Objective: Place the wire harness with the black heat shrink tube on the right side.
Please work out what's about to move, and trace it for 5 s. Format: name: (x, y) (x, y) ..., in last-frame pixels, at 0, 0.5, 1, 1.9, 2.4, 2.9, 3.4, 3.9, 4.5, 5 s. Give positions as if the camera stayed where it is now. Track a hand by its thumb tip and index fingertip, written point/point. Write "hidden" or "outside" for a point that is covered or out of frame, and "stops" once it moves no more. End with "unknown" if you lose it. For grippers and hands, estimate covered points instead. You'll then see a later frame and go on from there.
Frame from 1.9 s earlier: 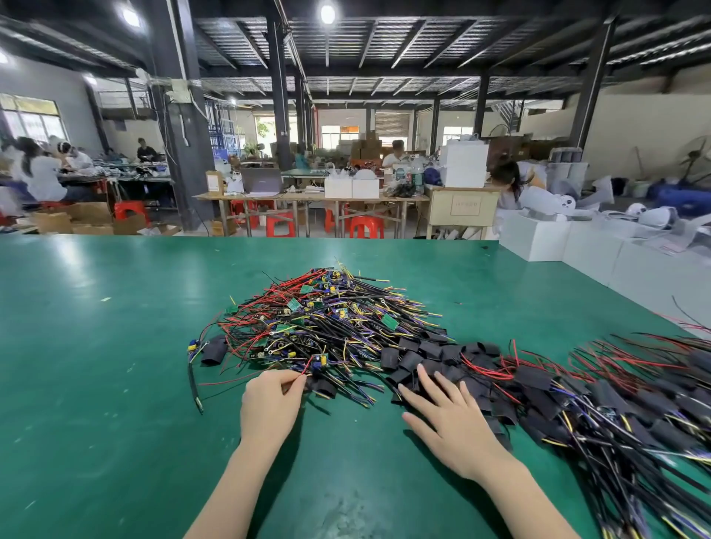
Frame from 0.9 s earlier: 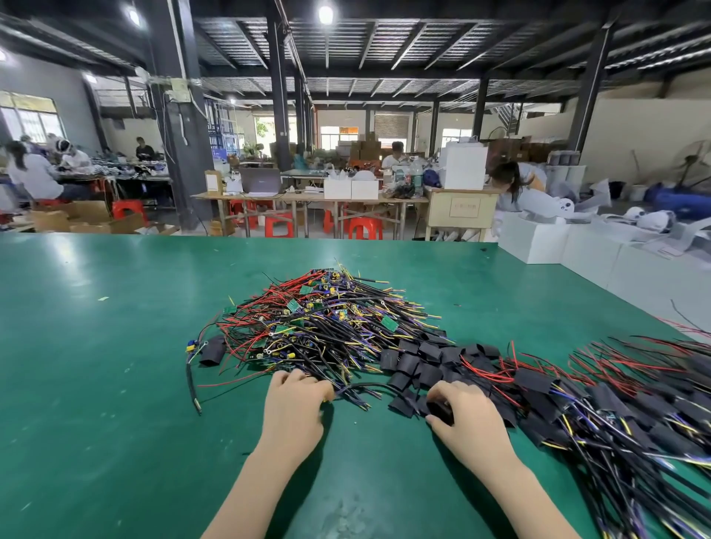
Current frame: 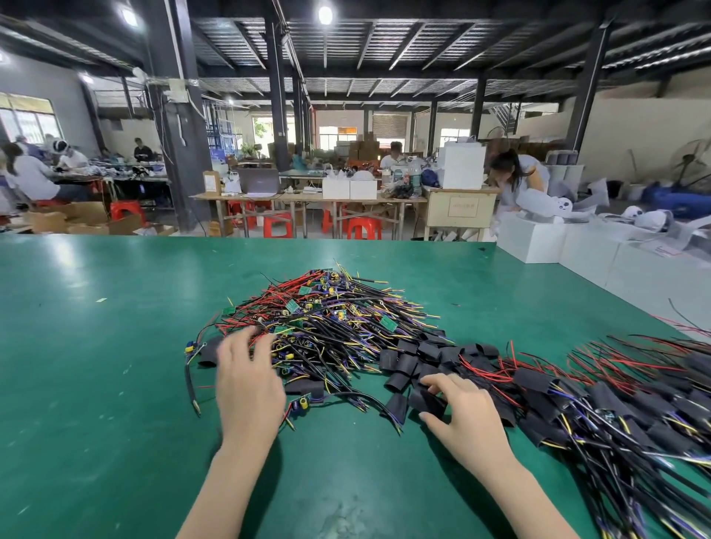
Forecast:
wire harness with small circuit board: (300, 406) (306, 397) (315, 404) (315, 370) (321, 374) (338, 393) (345, 411) (362, 402) (368, 408) (381, 414)
black heat shrink tube: (428, 401) (428, 399) (430, 390) (425, 390) (432, 380) (426, 385) (393, 408) (401, 403) (391, 408) (388, 414)
left hand: (263, 380)/(267, 344) (314, 392)/(315, 386) (341, 402)/(338, 406) (319, 365)/(330, 372) (324, 369)/(334, 377) (350, 388)/(354, 399) (367, 422)/(375, 409) (354, 405)/(359, 397) (360, 413)/(362, 401) (364, 417)/(369, 396)
right hand: (418, 412)/(419, 380) (420, 410)/(420, 380) (424, 405)/(425, 373) (419, 404)/(417, 363) (425, 394)/(432, 358) (428, 406)/(421, 371) (393, 421)/(383, 381) (400, 416)/(391, 385) (392, 423)/(384, 387) (387, 425)/(382, 391)

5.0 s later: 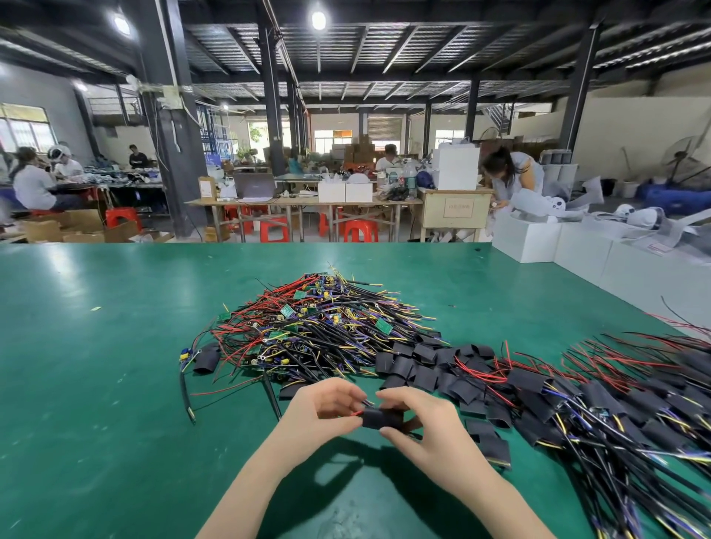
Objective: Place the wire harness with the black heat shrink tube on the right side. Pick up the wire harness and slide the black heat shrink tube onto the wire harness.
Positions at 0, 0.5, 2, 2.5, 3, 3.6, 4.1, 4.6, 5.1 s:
wire harness with small circuit board: (375, 418) (531, 357) (548, 373) stops
black heat shrink tube: (382, 418) (531, 357) (548, 373) stops
wire harness with small circuit board: hidden hidden (275, 386) (299, 376) (298, 389) (315, 379) (321, 398) (332, 409) (347, 407)
black heat shrink tube: (391, 410) (391, 410) (373, 450) (377, 457) (398, 430) (422, 394) (416, 402) (417, 417) (396, 423)
left hand: (359, 421)/(363, 400) (302, 389)/(311, 379) (272, 392)/(279, 381) (295, 387)/(307, 388) (296, 387)/(299, 385) (323, 381)/(333, 379) (339, 398)/(348, 398) (351, 405)/(357, 409) (369, 416)/(370, 377)
right hand: (382, 428)/(376, 394) (534, 373)/(540, 354) (357, 453)/(369, 437) (359, 468)/(364, 440) (391, 436)/(389, 422) (418, 405)/(421, 390) (410, 416)/(411, 396) (415, 437)/(420, 421) (393, 442)/(394, 424)

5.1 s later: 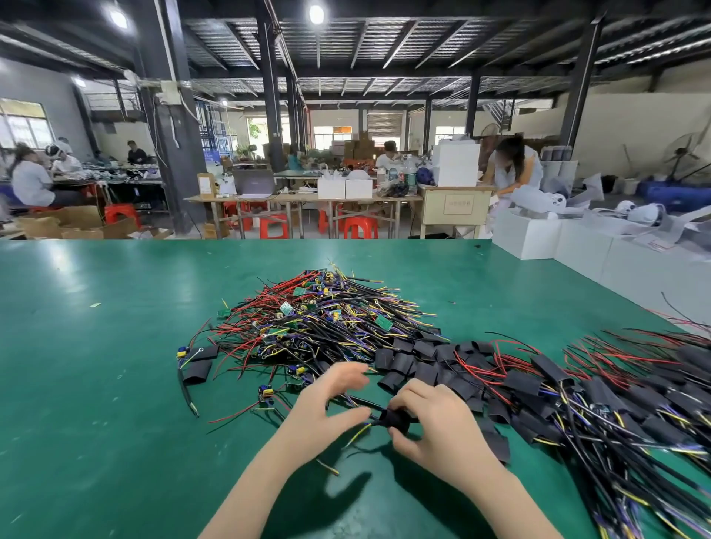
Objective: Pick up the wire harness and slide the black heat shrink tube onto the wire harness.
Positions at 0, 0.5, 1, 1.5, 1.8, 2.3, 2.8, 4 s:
wire harness with small circuit board: (347, 403) (344, 418) (360, 411) (360, 398) (366, 397) (366, 403) (366, 406) (371, 413)
black heat shrink tube: (396, 419) (395, 425) (388, 417) (392, 404) (392, 400) (394, 404) (391, 411) (392, 416)
left hand: (369, 412)/(370, 373) (359, 425)/(358, 418) (357, 417)/(363, 408) (362, 405)/(366, 393) (364, 400)/(367, 389) (367, 413)/(370, 393) (367, 412)/(378, 398) (368, 419)/(371, 406)
right hand: (393, 437)/(394, 419) (389, 433)/(385, 414) (383, 428)/(379, 407) (386, 412)/(384, 391) (388, 409)/(386, 387) (389, 413)/(387, 392) (385, 423)/(382, 401) (393, 429)/(383, 412)

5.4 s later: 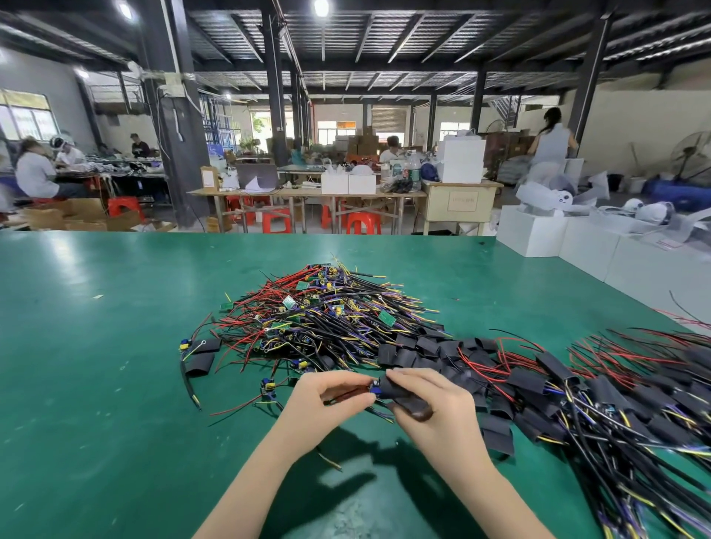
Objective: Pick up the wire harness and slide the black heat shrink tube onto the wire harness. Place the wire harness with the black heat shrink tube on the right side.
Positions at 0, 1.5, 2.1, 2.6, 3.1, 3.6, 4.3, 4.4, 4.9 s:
wire harness with small circuit board: (378, 389) (378, 389) (587, 371) hidden hidden hidden hidden hidden hidden
black heat shrink tube: (394, 390) (380, 389) (587, 371) hidden hidden hidden hidden hidden hidden
black heat shrink tube: hidden hidden (410, 401) (405, 404) (420, 412) stops
left hand: (369, 398)/(376, 381) (358, 389)/(373, 374) (293, 377)/(303, 361) (291, 389)/(290, 360) (305, 377)/(299, 359) (310, 382)/(311, 365) (295, 378)/(302, 358) (295, 378)/(304, 358) (297, 383)/(299, 368)
right hand: (397, 408)/(390, 376) (388, 397)/(391, 375) (556, 352)/(582, 352) (393, 410)/(386, 385) (410, 404)/(410, 399) (408, 414)/(416, 403) (406, 416)/(415, 400) (406, 416)/(416, 402) (410, 417)/(429, 416)

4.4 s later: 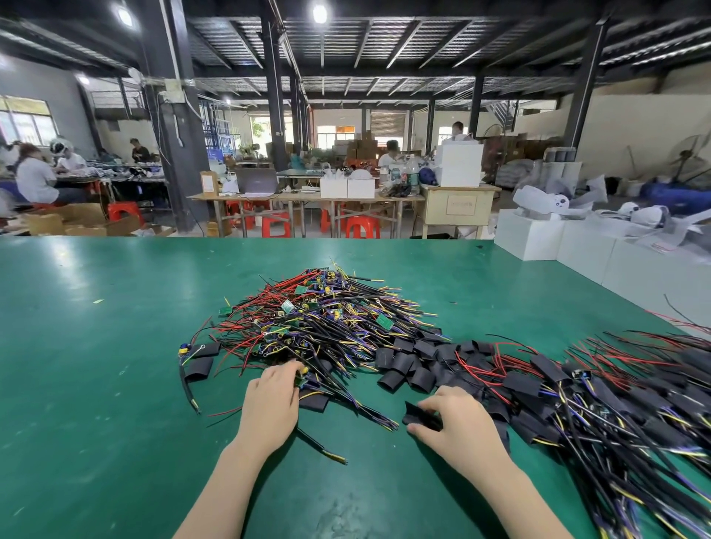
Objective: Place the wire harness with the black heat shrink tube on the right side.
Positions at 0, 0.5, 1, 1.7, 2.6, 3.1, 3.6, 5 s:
wire harness with small circuit board: (302, 371) (294, 374) (289, 339) (311, 360) (349, 394) (342, 395) (320, 379) (303, 368)
black heat shrink tube: (421, 417) (422, 417) (424, 419) (429, 412) (392, 405) (379, 406) (443, 387) (426, 368)
left hand: (293, 381)/(303, 362) (295, 387)/(297, 372) (294, 347)/(291, 331) (321, 363)/(324, 352) (380, 395)/(363, 410) (370, 393)/(355, 411) (347, 367)/(345, 372) (308, 359)/(316, 370)
right hand: (403, 420)/(413, 406) (407, 420)/(426, 419) (407, 420)/(428, 420) (419, 407)/(423, 407) (389, 399)/(384, 397) (370, 422)/(380, 390) (436, 396)/(431, 375) (420, 380)/(420, 356)

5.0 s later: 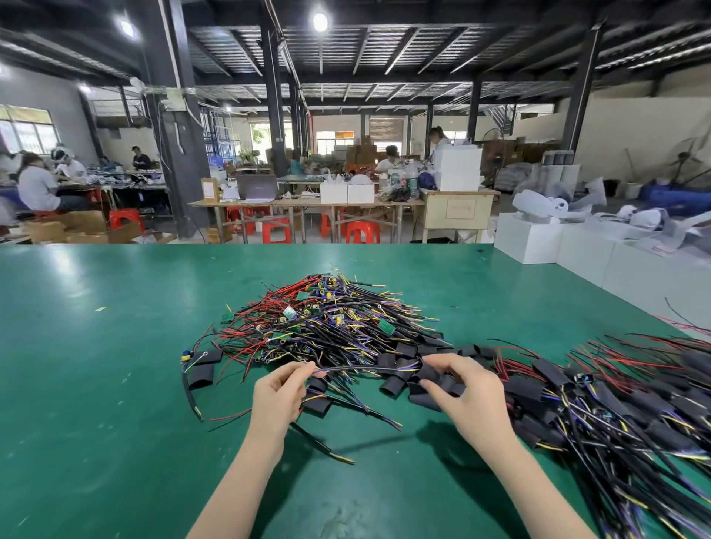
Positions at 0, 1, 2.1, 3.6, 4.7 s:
wire harness with small circuit board: (306, 374) (363, 403) (366, 401) (362, 397) (361, 399)
black heat shrink tube: (429, 373) (388, 404) (387, 408) (384, 403) (382, 400)
left hand: (311, 365)/(319, 377) (371, 410)/(363, 396) (367, 414)/(369, 395) (363, 408)/(363, 390) (363, 409)/(363, 398)
right hand: (423, 385)/(422, 361) (385, 426)/(377, 394) (381, 421)/(374, 390) (389, 422)/(378, 401) (389, 406)/(388, 390)

